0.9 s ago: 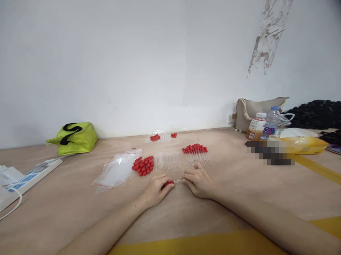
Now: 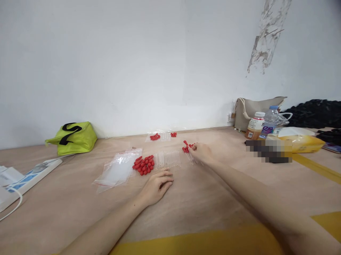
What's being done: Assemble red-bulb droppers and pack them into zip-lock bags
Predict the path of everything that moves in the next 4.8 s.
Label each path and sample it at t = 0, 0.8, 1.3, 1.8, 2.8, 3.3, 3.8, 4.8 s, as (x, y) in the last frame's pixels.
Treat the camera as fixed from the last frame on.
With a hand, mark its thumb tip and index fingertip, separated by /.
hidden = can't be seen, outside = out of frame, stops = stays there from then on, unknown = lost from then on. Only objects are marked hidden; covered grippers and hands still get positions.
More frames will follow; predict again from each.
red rubber bulb: hidden hidden hidden hidden (170, 173) (171, 172) (173, 180) (192, 145)
clear glass dropper tube: hidden hidden hidden (191, 156) (181, 173) (180, 173) (182, 178) (196, 151)
left hand: (171, 182)/(176, 181) (172, 183)/(178, 179) (161, 170)/(163, 170) (142, 158)/(137, 158) (173, 175)/(174, 175) (174, 175)/(174, 176) (177, 181)/(178, 184) (174, 184)/(180, 179)
right hand: (190, 148)/(192, 154) (182, 154)/(184, 154) (181, 156)/(182, 153) (194, 160)/(192, 153) (184, 175)/(181, 174) (184, 176)/(181, 176) (186, 177)/(183, 179) (195, 151)/(194, 150)

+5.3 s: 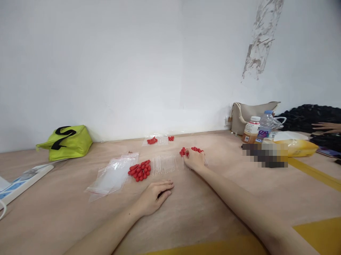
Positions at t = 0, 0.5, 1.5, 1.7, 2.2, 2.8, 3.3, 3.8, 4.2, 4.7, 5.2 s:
red rubber bulb: hidden hidden hidden (168, 178) (169, 177) (169, 182) (171, 190) (184, 157) (190, 147) hidden hidden
clear glass dropper tube: hidden hidden (192, 161) (183, 172) (179, 177) (177, 183) (180, 187) (192, 164) (193, 154) hidden hidden
right hand: (186, 154)/(186, 154) (178, 160)/(179, 159) (194, 164)/(190, 164) (187, 175)/(184, 175) (184, 179)/(181, 180) (182, 183)/(180, 187) (183, 187)/(186, 192) (192, 166)/(191, 168) (193, 153)/(192, 149) (177, 159)/(179, 161) (174, 160)/(175, 160)

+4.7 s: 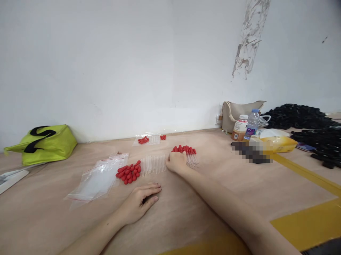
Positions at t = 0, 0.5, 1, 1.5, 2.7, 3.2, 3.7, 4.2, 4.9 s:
red rubber bulb: hidden hidden hidden (158, 176) (158, 184) (158, 185) (163, 170) (178, 149) hidden
clear glass dropper tube: hidden hidden (184, 168) (168, 170) (167, 180) (168, 182) (173, 173) (181, 156) hidden
left hand: (157, 197)/(164, 188) (139, 165)/(138, 166) (142, 158)/(138, 157) (160, 179)/(155, 179) (162, 183)/(163, 186) (164, 185)/(163, 189) (157, 184)/(159, 174) (159, 187)/(162, 185) (159, 187)/(162, 185)
right hand: (169, 158)/(171, 160) (165, 160)/(167, 160) (184, 163)/(186, 168) (172, 172)/(170, 172) (171, 179)/(168, 181) (170, 181)/(172, 185) (175, 173)/(175, 175) (181, 153)/(180, 152) (174, 160)/(176, 162)

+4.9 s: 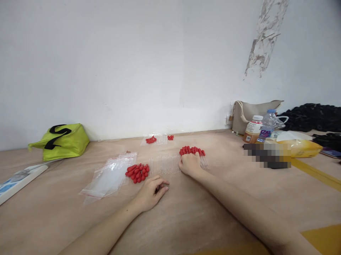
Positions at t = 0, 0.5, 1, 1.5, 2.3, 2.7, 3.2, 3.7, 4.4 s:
red rubber bulb: hidden hidden (141, 165) (165, 183) (166, 182) (165, 182) (169, 189) (168, 193) (184, 146)
clear glass dropper tube: hidden hidden (188, 164) (189, 168) (177, 181) (177, 183) (177, 186) (176, 191) (188, 153)
left hand: (167, 188)/(170, 186) (167, 186)/(169, 185) (147, 164)/(143, 168) (161, 183)/(162, 185) (167, 183)/(168, 186) (167, 183)/(168, 187) (171, 190)/(173, 194) (172, 193)/(173, 196) (166, 188)/(169, 185)
right hand: (181, 161)/(184, 163) (182, 165)/(181, 162) (193, 169)/(189, 162) (191, 171)/(190, 172) (184, 183)/(178, 181) (183, 185)/(176, 183) (183, 185)/(177, 186) (179, 190)/(180, 195) (187, 153)/(186, 150)

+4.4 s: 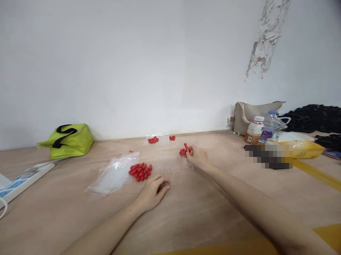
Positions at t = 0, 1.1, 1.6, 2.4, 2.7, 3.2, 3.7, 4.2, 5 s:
red rubber bulb: hidden hidden (148, 167) (167, 187) (168, 181) (167, 183) (169, 185) (170, 187) (179, 161)
clear glass dropper tube: hidden hidden (189, 164) (186, 175) (180, 180) (178, 184) (178, 184) (178, 185) (187, 167)
left hand: (169, 186)/(171, 184) (158, 172)/(158, 173) (151, 167)/(149, 169) (170, 191)/(170, 186) (170, 182)/(170, 185) (170, 185)/(170, 184) (172, 187)/(172, 188) (174, 188)/(173, 190) (166, 189)/(170, 180)
right hand: (189, 153)/(188, 150) (178, 160)/(179, 159) (193, 170)/(194, 171) (187, 177)/(188, 176) (184, 183)/(184, 184) (182, 187)/(182, 186) (181, 186)/(181, 187) (180, 184)/(183, 188) (188, 166)/(188, 171)

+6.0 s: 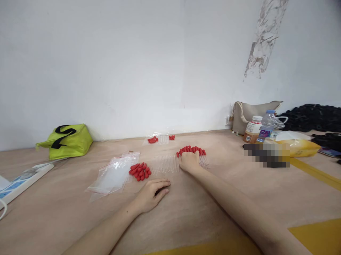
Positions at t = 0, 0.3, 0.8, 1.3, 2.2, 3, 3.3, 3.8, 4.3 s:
red rubber bulb: hidden hidden (142, 168) (156, 168) (167, 178) (169, 184) (168, 186) (168, 183) (181, 152)
clear glass dropper tube: hidden hidden (183, 163) (184, 169) (178, 177) (177, 182) (178, 185) (176, 183) (187, 160)
left hand: (168, 190)/(173, 185) (168, 190)/(174, 185) (147, 167)/(143, 168) (153, 171)/(152, 172) (168, 179)/(169, 179) (171, 184)/(172, 189) (172, 187)/(172, 191) (171, 185)/(172, 186) (170, 188)/(175, 182)
right hand: (181, 158)/(184, 161) (180, 158)/(181, 162) (188, 166)/(189, 167) (189, 169)/(185, 166) (185, 177)/(182, 178) (186, 179)/(180, 182) (183, 183)/(182, 185) (180, 185)/(182, 187) (186, 157)/(190, 164)

